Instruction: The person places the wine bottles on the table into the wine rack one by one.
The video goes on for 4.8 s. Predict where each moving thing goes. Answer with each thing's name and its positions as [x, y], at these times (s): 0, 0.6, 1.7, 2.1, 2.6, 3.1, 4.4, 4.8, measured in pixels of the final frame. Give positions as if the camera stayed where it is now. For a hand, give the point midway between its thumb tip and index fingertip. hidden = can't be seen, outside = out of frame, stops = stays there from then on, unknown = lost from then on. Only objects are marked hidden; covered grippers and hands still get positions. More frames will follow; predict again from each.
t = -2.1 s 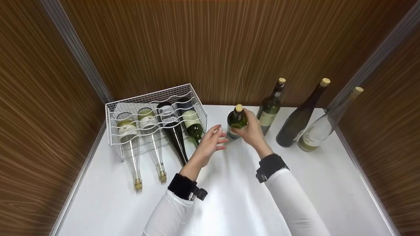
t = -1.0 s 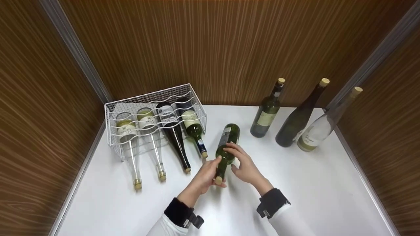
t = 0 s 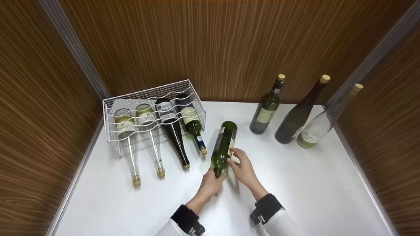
green wine bottle with cream and grey label: [224, 146] [224, 145] [210, 127] [193, 120] [163, 118] [140, 122] [119, 123] [118, 123]
left hand: [226, 171] [226, 170] [213, 156] [200, 149] [175, 147] [154, 147] [130, 142] [128, 143]
right hand: [232, 152] [234, 150] [225, 144] [220, 144] [211, 146] [199, 146] [184, 152] [181, 153]

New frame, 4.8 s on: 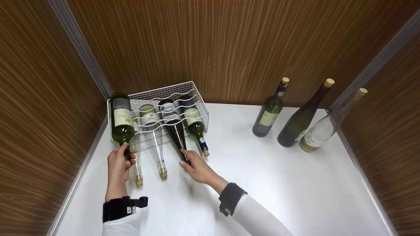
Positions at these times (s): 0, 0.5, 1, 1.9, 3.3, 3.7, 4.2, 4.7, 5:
left hand: [132, 143] [132, 144] [129, 144] [124, 138] [202, 144] [217, 145] [231, 148] [235, 150] [236, 150]

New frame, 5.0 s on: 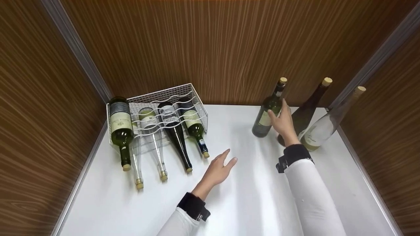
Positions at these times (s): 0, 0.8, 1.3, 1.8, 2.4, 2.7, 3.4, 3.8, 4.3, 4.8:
green wine bottle with cream and grey label: [270, 111] [268, 114] [267, 116] [262, 122] [248, 136] [245, 143] [242, 148] [241, 149] stops
right hand: [281, 103] [276, 105] [275, 107] [266, 116] [251, 135] [244, 146] [239, 158] [242, 156] [245, 154] [244, 153]

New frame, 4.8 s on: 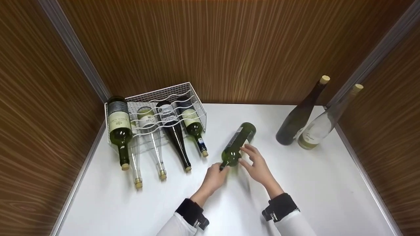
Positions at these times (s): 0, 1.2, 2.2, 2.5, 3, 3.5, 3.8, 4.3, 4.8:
green wine bottle with cream and grey label: [237, 146] [214, 125] [167, 118] [156, 118] [148, 119] stops
left hand: [231, 167] [212, 153] [174, 144] [166, 143] [159, 141] [155, 140] [153, 139] [153, 137] [156, 137]
right hand: [243, 151] [227, 140] [208, 144] [204, 146] [200, 149] [196, 152] [195, 152] stops

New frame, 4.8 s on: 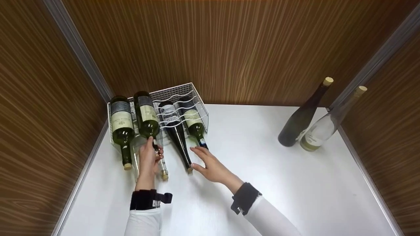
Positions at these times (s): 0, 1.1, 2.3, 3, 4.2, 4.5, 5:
left hand: [159, 138] [157, 137] [162, 154] [189, 150] [228, 146] [232, 147] [239, 148]
right hand: [194, 154] [189, 154] [203, 151] [227, 145] [271, 138] [285, 134] [309, 124]

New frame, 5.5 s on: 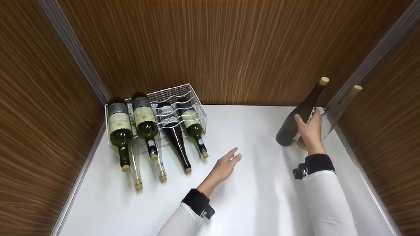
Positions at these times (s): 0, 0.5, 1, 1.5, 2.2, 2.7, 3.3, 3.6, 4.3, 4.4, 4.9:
tall dark tapered wine bottle: [299, 117] [299, 117] [297, 119] [293, 122] [274, 129] [265, 141] [262, 147] stops
left hand: [242, 148] [242, 149] [243, 148] [242, 146] [244, 142] [241, 141] [243, 153] [248, 164] [247, 171] stops
right hand: [311, 109] [310, 107] [306, 109] [297, 113] [274, 127] [262, 141] [255, 152] [255, 155] [259, 153] stops

